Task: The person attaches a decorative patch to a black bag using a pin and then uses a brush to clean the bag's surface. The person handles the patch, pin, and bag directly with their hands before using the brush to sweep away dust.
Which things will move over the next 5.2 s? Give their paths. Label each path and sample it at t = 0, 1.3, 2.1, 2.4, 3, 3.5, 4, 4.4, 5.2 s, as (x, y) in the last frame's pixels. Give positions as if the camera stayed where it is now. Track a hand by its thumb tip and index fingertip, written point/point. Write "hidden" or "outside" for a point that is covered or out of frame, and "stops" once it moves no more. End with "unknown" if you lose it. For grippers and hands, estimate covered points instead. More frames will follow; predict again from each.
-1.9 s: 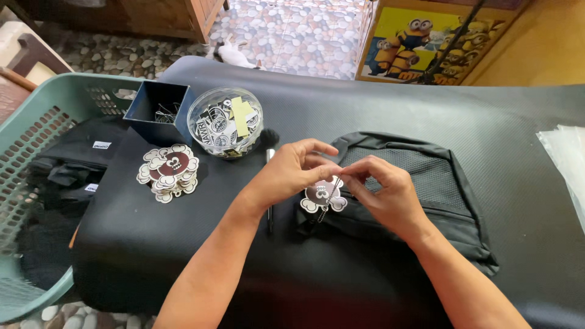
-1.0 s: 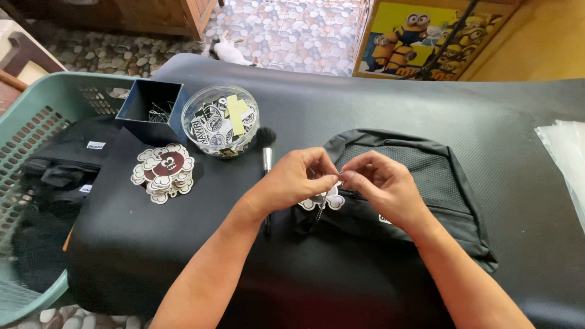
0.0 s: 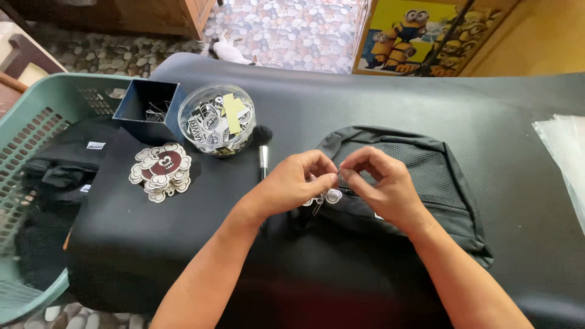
maroon and white skull-and-crossbones patch: (323, 194) (318, 197) (316, 196) (318, 194) (317, 187) stops
small metal safety pin: (338, 174) (338, 185) (329, 192) (334, 196) (338, 183) (329, 182) (324, 187) stops
left hand: (333, 181)/(335, 178) (329, 196)/(329, 191) (326, 194)/(330, 193) (332, 194)/(332, 192) (329, 194)/(326, 189) (327, 197)/(326, 197) (325, 195)/(322, 198) (328, 197)/(322, 198) (323, 196)/(319, 199)
right hand: (342, 173)/(343, 166) (350, 178)/(350, 177) (335, 196)/(333, 192) (337, 203)/(335, 213) (349, 187)/(339, 192) (335, 194)/(326, 183) (331, 193)/(321, 187) (328, 194)/(319, 190) (325, 199)/(322, 194)

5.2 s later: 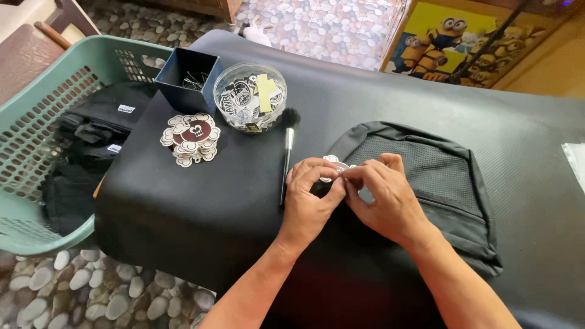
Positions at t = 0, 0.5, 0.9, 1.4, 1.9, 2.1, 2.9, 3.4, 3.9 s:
maroon and white skull-and-crossbones patch: (337, 168) (335, 168) (335, 168) (336, 171) (340, 171) (338, 172) (330, 175) (329, 179) (332, 182)
small metal safety pin: (342, 172) (339, 174) (340, 173) (338, 176) (343, 180) (341, 181) (342, 183) (334, 186) (345, 190)
left hand: (343, 181)/(339, 183) (342, 181)/(337, 183) (344, 179)/(340, 178) (339, 182)/(334, 182) (340, 176)/(337, 180) (340, 176)/(338, 180) (336, 180)/(331, 186) (330, 191)/(325, 193) (340, 185)/(342, 223)
right hand: (346, 183)/(343, 178) (346, 179)/(339, 176) (348, 178)/(343, 176) (344, 183)/(338, 177) (348, 181)/(343, 180) (347, 181)/(342, 179) (347, 188)/(344, 175) (339, 198)/(339, 184) (347, 191)/(351, 177)

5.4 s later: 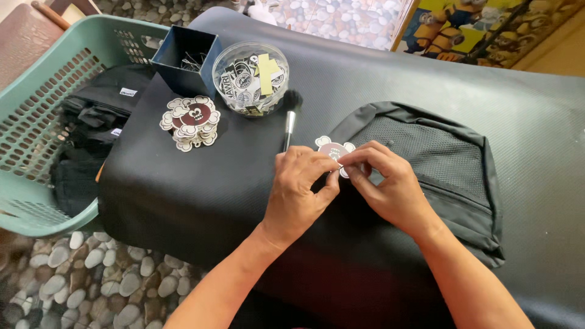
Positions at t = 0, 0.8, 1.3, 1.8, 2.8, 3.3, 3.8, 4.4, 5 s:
right hand: (346, 167)/(341, 162) (345, 161)/(357, 155) (339, 161)/(339, 159) (338, 167)/(336, 163) (335, 166)/(337, 162) (336, 168)/(337, 164) (346, 162)/(345, 161) stops

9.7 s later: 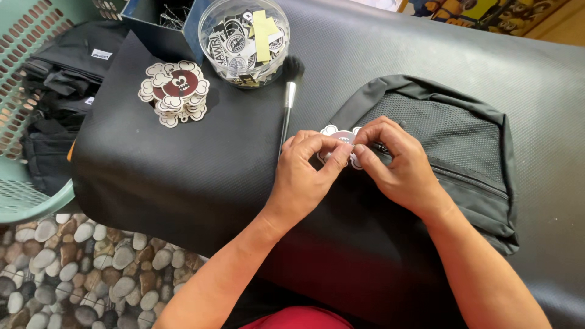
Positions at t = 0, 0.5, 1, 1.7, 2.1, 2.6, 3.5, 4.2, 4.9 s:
maroon and white skull-and-crossbones patch: (342, 144) (350, 140) (372, 138) (374, 145) (362, 148) (366, 148) (355, 147) (352, 143) (353, 140)
small metal safety pin: (353, 146) (361, 142) (378, 138) (379, 139) (375, 139) (370, 138) (358, 143) stops
left hand: (349, 148)/(345, 150) (356, 140)/(354, 148) (374, 138)/(369, 145) (374, 141)/(367, 150) (366, 137)/(357, 145) (371, 138)/(356, 147) (358, 161)/(350, 152) (361, 154)/(353, 149) (365, 151)/(357, 147)
right hand: (356, 145)/(358, 146) (364, 140)/(366, 138) (385, 134)/(389, 129) (390, 146)/(404, 149) (396, 142)/(397, 155) (376, 143)/(377, 151) (360, 144)/(358, 146) (364, 149)/(365, 148) (369, 146)/(369, 146)

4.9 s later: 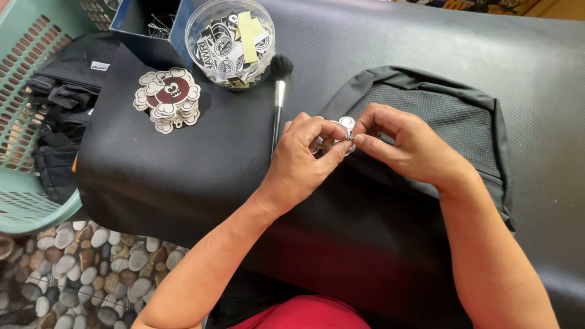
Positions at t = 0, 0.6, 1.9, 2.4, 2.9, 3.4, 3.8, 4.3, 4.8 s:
small metal safety pin: (350, 138) (353, 136) (350, 135) (350, 134) (347, 135) (347, 139) (344, 135) (341, 137) (337, 139)
left hand: (352, 145)/(344, 141) (354, 141)/(349, 137) (350, 138)/(349, 133) (352, 141)/(348, 132) (346, 142)/(341, 140) (345, 144)/(337, 146) (343, 142)/(335, 142) (341, 144)/(336, 142) (335, 143)/(334, 139)
right hand: (357, 139)/(357, 139) (360, 137)/(360, 137) (357, 136)/(356, 136) (359, 133)/(359, 133) (343, 141)/(344, 132) (349, 143)/(355, 139) (346, 135)/(350, 131) (345, 147)/(350, 124) (364, 116)/(367, 103)

